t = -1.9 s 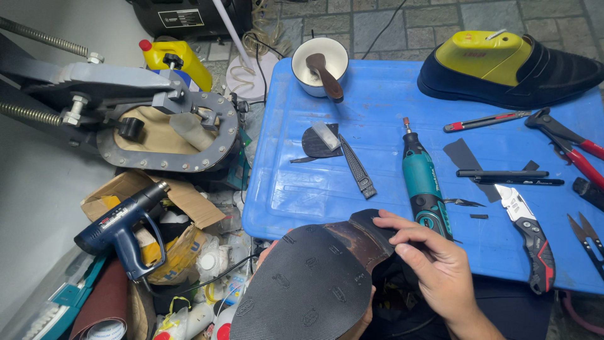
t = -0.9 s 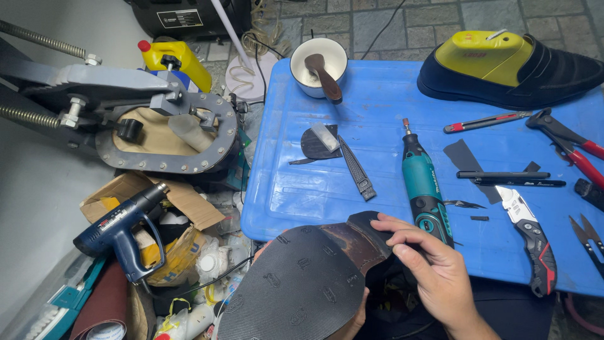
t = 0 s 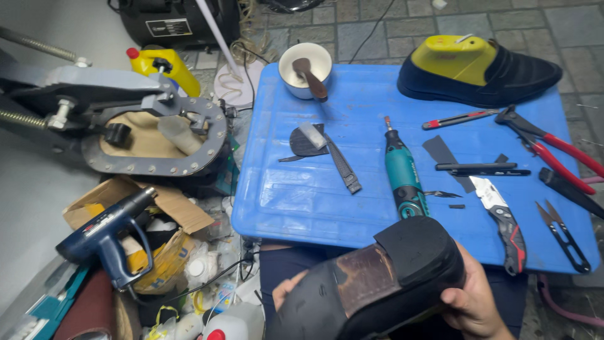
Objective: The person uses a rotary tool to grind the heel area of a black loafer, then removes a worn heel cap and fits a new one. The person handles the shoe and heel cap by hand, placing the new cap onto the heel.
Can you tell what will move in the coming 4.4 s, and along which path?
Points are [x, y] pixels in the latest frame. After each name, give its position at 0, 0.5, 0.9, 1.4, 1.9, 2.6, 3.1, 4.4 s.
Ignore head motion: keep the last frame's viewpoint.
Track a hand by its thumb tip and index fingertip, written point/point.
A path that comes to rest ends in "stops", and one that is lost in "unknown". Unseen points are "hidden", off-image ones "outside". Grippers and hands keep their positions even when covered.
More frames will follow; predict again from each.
black loafer with yellow last: [368, 281] [425, 322] [429, 321] [427, 317] [416, 319] [375, 315] [346, 315] [316, 320]
dark grey rubber heel cap: [415, 247] [410, 286] [411, 281] [410, 278] [403, 283] [363, 279] [333, 284] [325, 284]
left hand: [318, 318]/[306, 283] [406, 332]/[401, 310] [405, 317]/[404, 305] [398, 307]/[397, 301] [400, 325]/[390, 309] [352, 287]/[345, 283] [327, 316]/[316, 309] [310, 293]/[312, 284]
right hand: [449, 295]/[427, 237] [460, 317]/[422, 265] [457, 311]/[421, 266] [457, 311]/[423, 263] [442, 321]/[416, 262] [401, 315]/[382, 258] [346, 326]/[341, 247] [318, 325]/[317, 259]

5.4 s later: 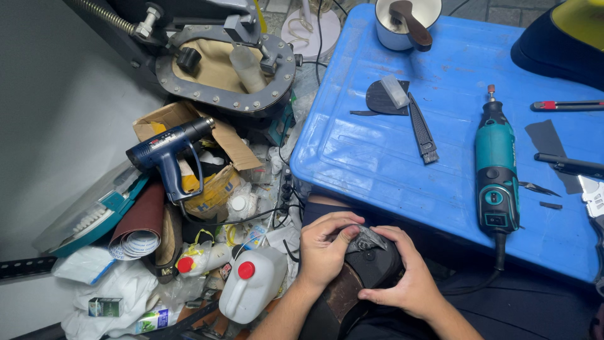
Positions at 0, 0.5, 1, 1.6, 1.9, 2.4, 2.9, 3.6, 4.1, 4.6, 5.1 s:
black loafer with yellow last: [351, 288] [361, 292] [356, 302] [362, 301] [372, 297] [358, 295] [375, 291] [358, 279] [358, 269] [382, 273] [386, 264]
dark grey rubber heel cap: [366, 241] [361, 249] [277, 212] [344, 177] [350, 151] stops
left hand: [359, 228]/[360, 223] [369, 247]/[369, 240] [258, 195]/[274, 193] [337, 175]/[327, 155] [344, 149]/[337, 133] [350, 224]/[347, 209] [385, 308]/[380, 247] [372, 302]/[365, 232] [356, 269]/[333, 202] [374, 252]/[363, 214] [370, 175]/[367, 188]
right hand: [361, 297]/[373, 232] [365, 279]/[368, 240] [386, 292]/[385, 254] [392, 302]/[384, 262] [400, 303]/[387, 263] [398, 294]/[389, 255] [399, 296]/[388, 257] [385, 278]/[380, 238] [383, 281]/[419, 232] [390, 299]/[384, 258] [405, 277]/[391, 258]

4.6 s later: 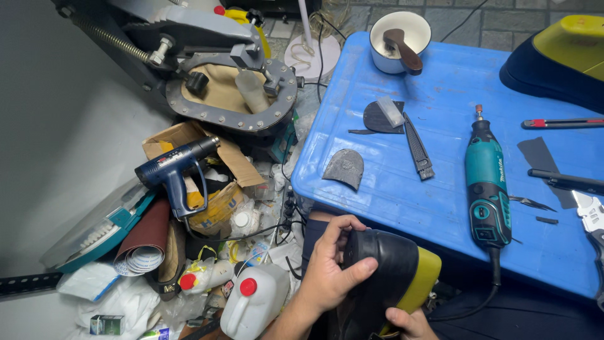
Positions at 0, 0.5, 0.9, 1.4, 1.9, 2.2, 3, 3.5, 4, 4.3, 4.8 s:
black loafer with yellow last: [382, 283] [387, 274] [423, 221] [427, 173] [399, 170] [413, 157] stops
dark grey rubber heel cap: [344, 168] [344, 168] [351, 160] [330, 150] [326, 169] [413, 227] [518, 234] [521, 226] [526, 212] [519, 198] [522, 206]
left hand: [373, 262]/[362, 224] [369, 186]/[366, 198] [362, 186]/[341, 140] [317, 146]/[314, 130] [318, 150]/[318, 140] [408, 201]/[407, 184] [530, 226]/[524, 206] [532, 218]/[526, 204] [529, 245]/[530, 230] [529, 229]/[527, 219] [525, 233]/[525, 213]
right hand: [390, 309]/[384, 268] [406, 287]/[392, 268] [458, 217]/[439, 195] [456, 135]/[479, 125] [404, 128]/[471, 97] [431, 224]/[428, 194] [510, 255]/[506, 229] [508, 249]/[514, 235] [506, 242]/[526, 235] [505, 246]/[522, 230] [521, 240]/[512, 233]

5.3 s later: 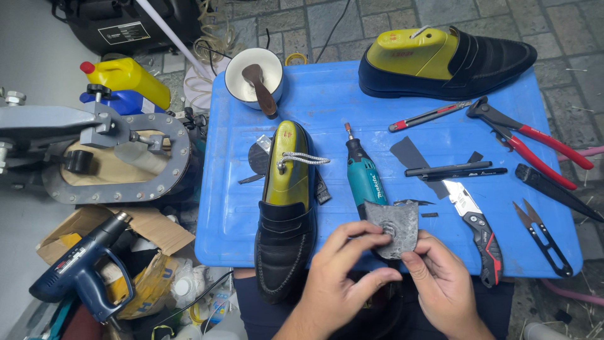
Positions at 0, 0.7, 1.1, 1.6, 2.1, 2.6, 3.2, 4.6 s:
dark grey rubber heel cap: [393, 229] [394, 239] [386, 242] [373, 279] [368, 292] [392, 258] [387, 274] [373, 300]
left hand: [388, 271]/[380, 247] [379, 266]/[376, 254] [371, 260]/[369, 257] [339, 235]/[347, 240] [287, 224]/[298, 220] [404, 281]/[403, 264] [373, 257]/[372, 262] [322, 223]/[333, 227]
right hand: [406, 257]/[400, 253] [387, 275]/[380, 255] [379, 275]/[369, 258] [383, 294]/[369, 290] [394, 315]/[385, 308] [392, 298]/[394, 287] [394, 288]/[389, 282] [394, 314]/[389, 310]

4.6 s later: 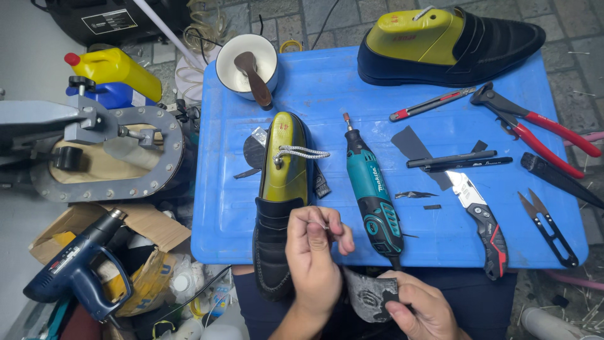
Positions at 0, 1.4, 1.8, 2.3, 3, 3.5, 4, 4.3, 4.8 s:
black loafer with yellow last: [284, 205] [223, 217] [219, 211] [217, 216] [198, 243] stops
black loafer with yellow last: [447, 48] [447, 48] [425, 55] outside [384, 300] [376, 332] [372, 332] [373, 331] outside
dark grey rubber heel cap: [371, 296] [498, 184] stops
left hand: [316, 221]/[327, 225] [250, 225]/[198, 204] [243, 222]/[188, 200] [239, 228]/[169, 205] [360, 316]/[350, 279] outside/[341, 336] outside/[333, 334] outside/[332, 333] outside/[308, 266]
right hand: [392, 308]/[386, 305] [451, 88]/outside [403, 81]/[404, 32] [488, 24]/outside [418, 278]/[408, 255] [411, 326]/[402, 296] [404, 323]/[402, 294] [405, 322]/[405, 292] [368, 281]/[332, 290]

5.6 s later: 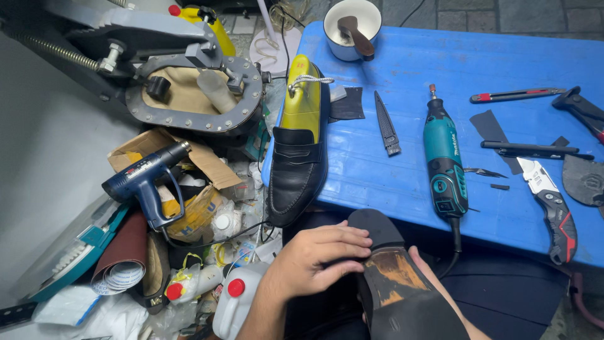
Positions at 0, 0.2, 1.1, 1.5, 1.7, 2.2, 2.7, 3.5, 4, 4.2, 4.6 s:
black loafer with yellow last: [398, 283] [390, 287] [380, 283] [379, 283] [381, 281] [362, 293] [369, 279] [389, 276] [392, 276] [396, 275] [396, 272]
left hand: [357, 265]/[363, 251] [343, 255]/[345, 246] [334, 250]/[339, 243] [335, 254]/[340, 246] [337, 252]/[340, 243] [376, 265]/[352, 218] [390, 272]/[364, 221] [392, 276]/[375, 242] [396, 264]/[380, 239] [399, 264]/[382, 248] [387, 249]/[380, 248]
right hand: [413, 239]/[366, 248] [402, 245]/[362, 248] [386, 246]/[356, 241] [382, 247]/[355, 238] [382, 249]/[357, 238] [384, 274]/[378, 255] [397, 283]/[408, 232] [398, 210]/[376, 193] [400, 210]/[375, 194] [402, 208]/[377, 200] [402, 207]/[376, 208]

